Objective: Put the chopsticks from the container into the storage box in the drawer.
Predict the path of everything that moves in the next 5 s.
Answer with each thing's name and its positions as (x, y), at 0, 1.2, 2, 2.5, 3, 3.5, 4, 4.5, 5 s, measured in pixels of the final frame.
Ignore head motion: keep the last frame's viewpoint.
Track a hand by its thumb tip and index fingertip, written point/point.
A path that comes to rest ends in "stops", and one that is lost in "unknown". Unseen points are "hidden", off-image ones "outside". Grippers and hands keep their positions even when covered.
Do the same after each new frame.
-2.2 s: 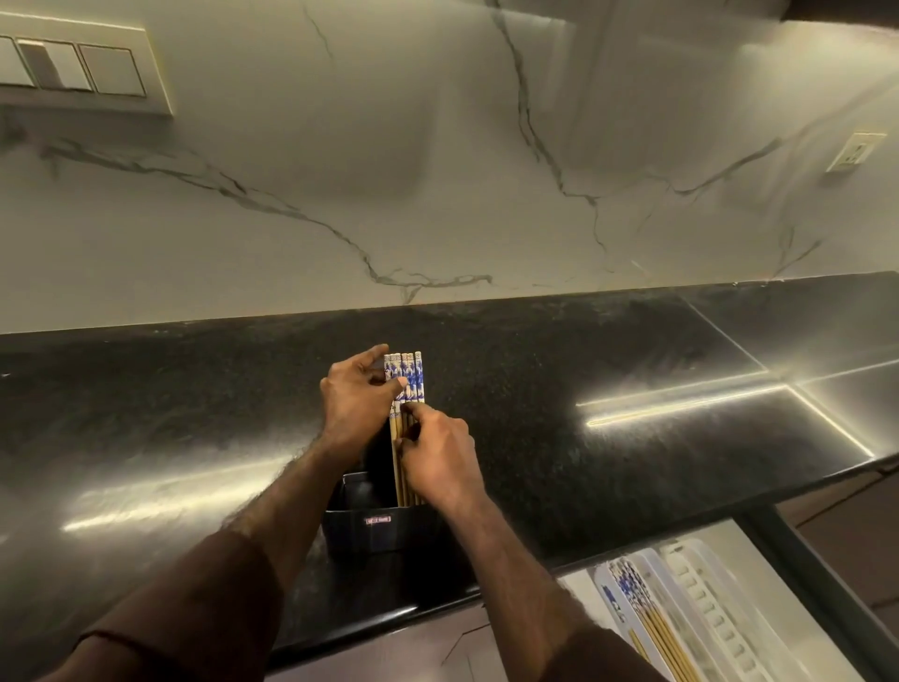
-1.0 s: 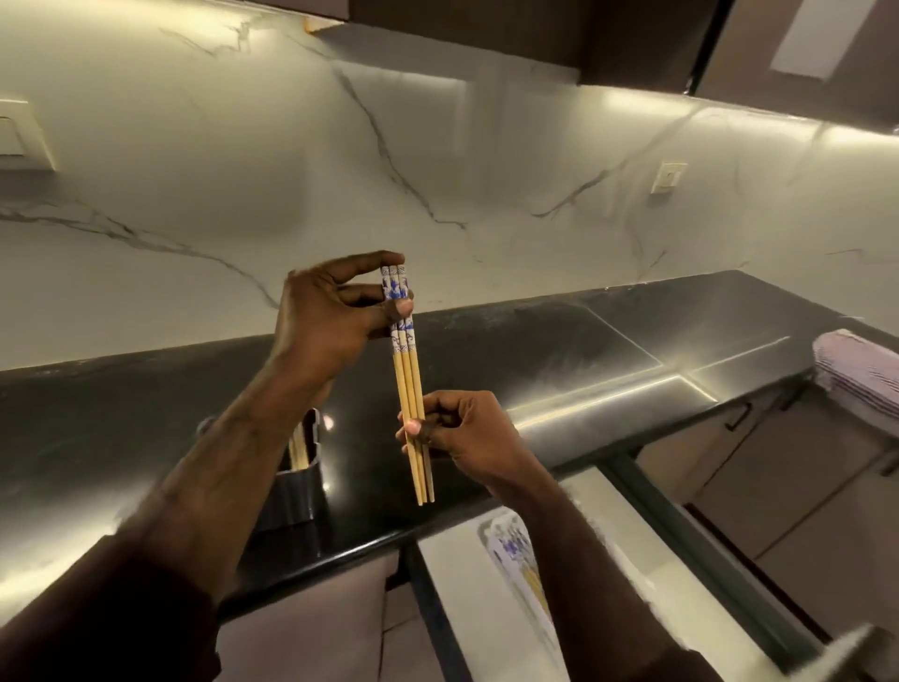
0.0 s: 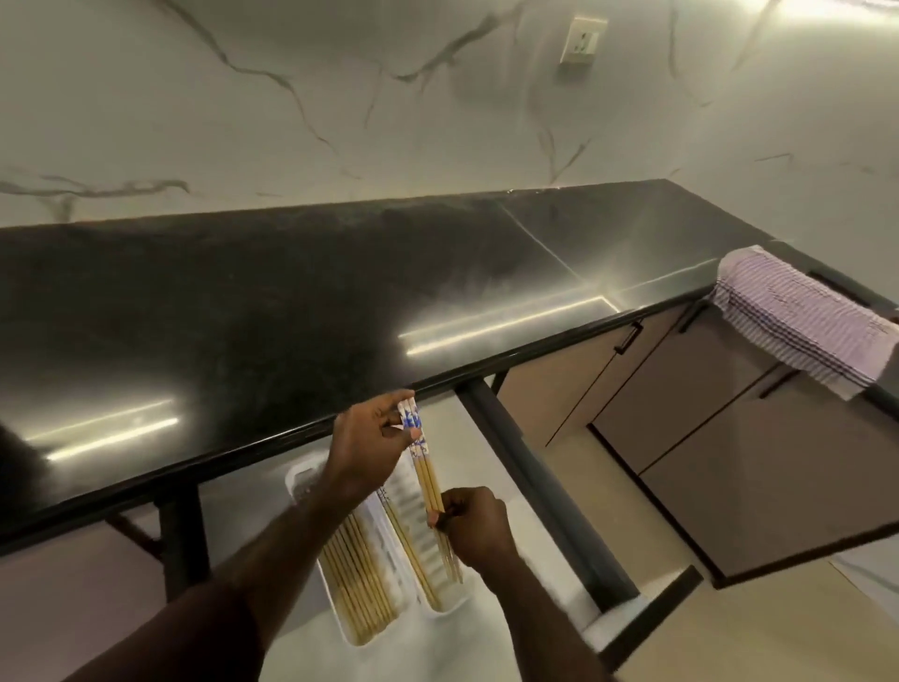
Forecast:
bunch of wooden chopsticks with blue-white tops: (430, 489) (411, 534) (410, 550) stops
left hand: (414, 430)/(411, 391) (396, 512)/(407, 474) (413, 496)/(425, 463) (349, 442)/(372, 378) outside outside outside outside outside
right hand: (431, 512)/(431, 518) (417, 529)/(420, 514) (426, 513)/(431, 494) (412, 458)/(401, 428) outside outside outside outside outside

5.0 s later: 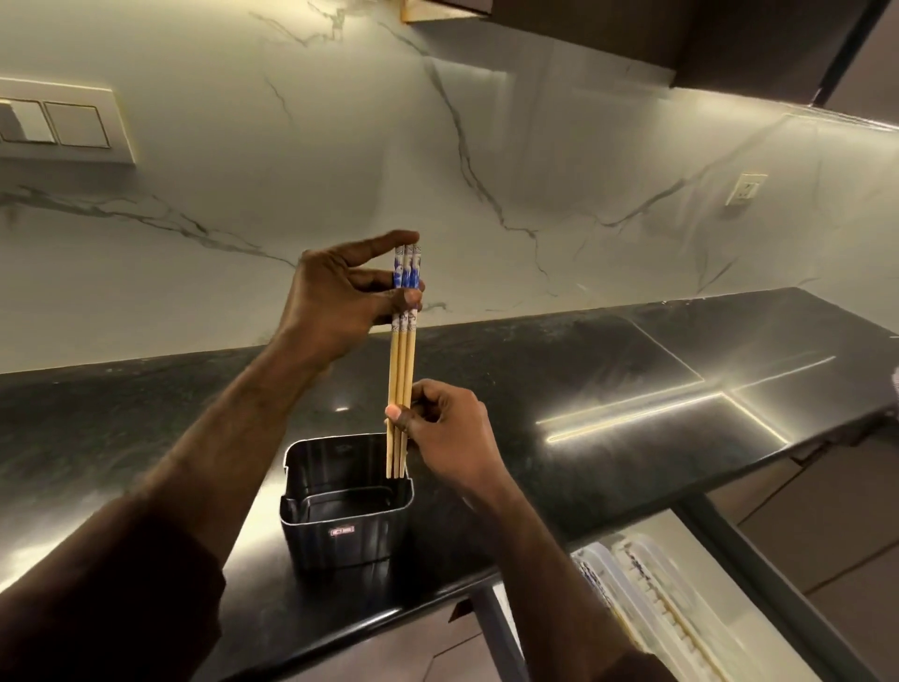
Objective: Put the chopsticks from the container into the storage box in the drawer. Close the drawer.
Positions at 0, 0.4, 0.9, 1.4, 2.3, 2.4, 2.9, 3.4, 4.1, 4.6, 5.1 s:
bunch of wooden chopsticks with blue-white tops: (402, 361) (607, 464) (873, 601) (761, 591) (667, 626) (667, 627) (667, 633) (665, 635) (689, 641) hidden hidden
left hand: (420, 303)/(411, 237) (655, 406)/(649, 328) outside (776, 536)/(752, 496) (663, 584)/(659, 582) (661, 587)/(661, 587) (668, 607)/(662, 601) (662, 612)/(644, 579) (686, 608)/(673, 575) outside/(801, 643) outside
right hand: (390, 407)/(388, 403) (598, 518)/(591, 510) (873, 657)/(877, 666) (776, 624)/(785, 642) (692, 643)/(688, 639) (687, 642)/(685, 636) (680, 644)/(681, 612) (684, 647)/(677, 626) (710, 637)/(705, 619) outside outside

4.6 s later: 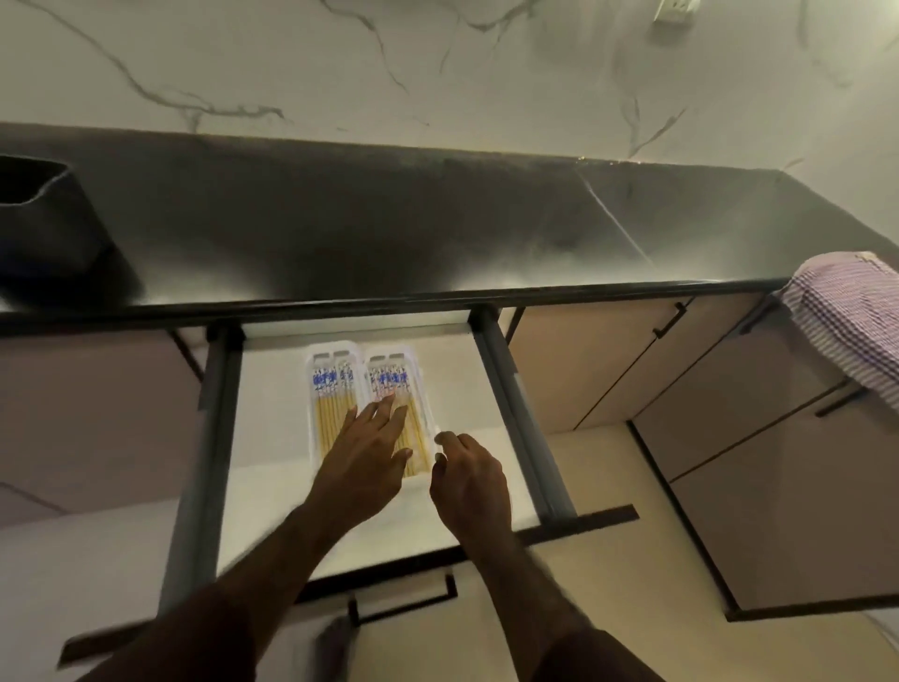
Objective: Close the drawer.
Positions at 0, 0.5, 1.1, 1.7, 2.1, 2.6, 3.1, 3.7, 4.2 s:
kitchen drawer with black handle: (368, 447) (368, 447) (379, 442) (376, 410) (374, 392) (369, 374) stops
left hand: (412, 444)/(405, 394) (300, 666)/(254, 594) outside/(227, 647) (289, 578)/(242, 532) (288, 500)/(248, 460) (296, 438)/(249, 392) (296, 393)/(253, 347) (299, 376)/(263, 332) (299, 366)/(268, 328)
right hand: (429, 451)/(434, 438) (415, 620)/(417, 605) (389, 634)/(390, 603) (385, 549)/(384, 528) (378, 488)/(378, 473) (374, 430)/(373, 418) (367, 386)/(367, 377) (370, 369)/(366, 357) (365, 350)/(367, 347)

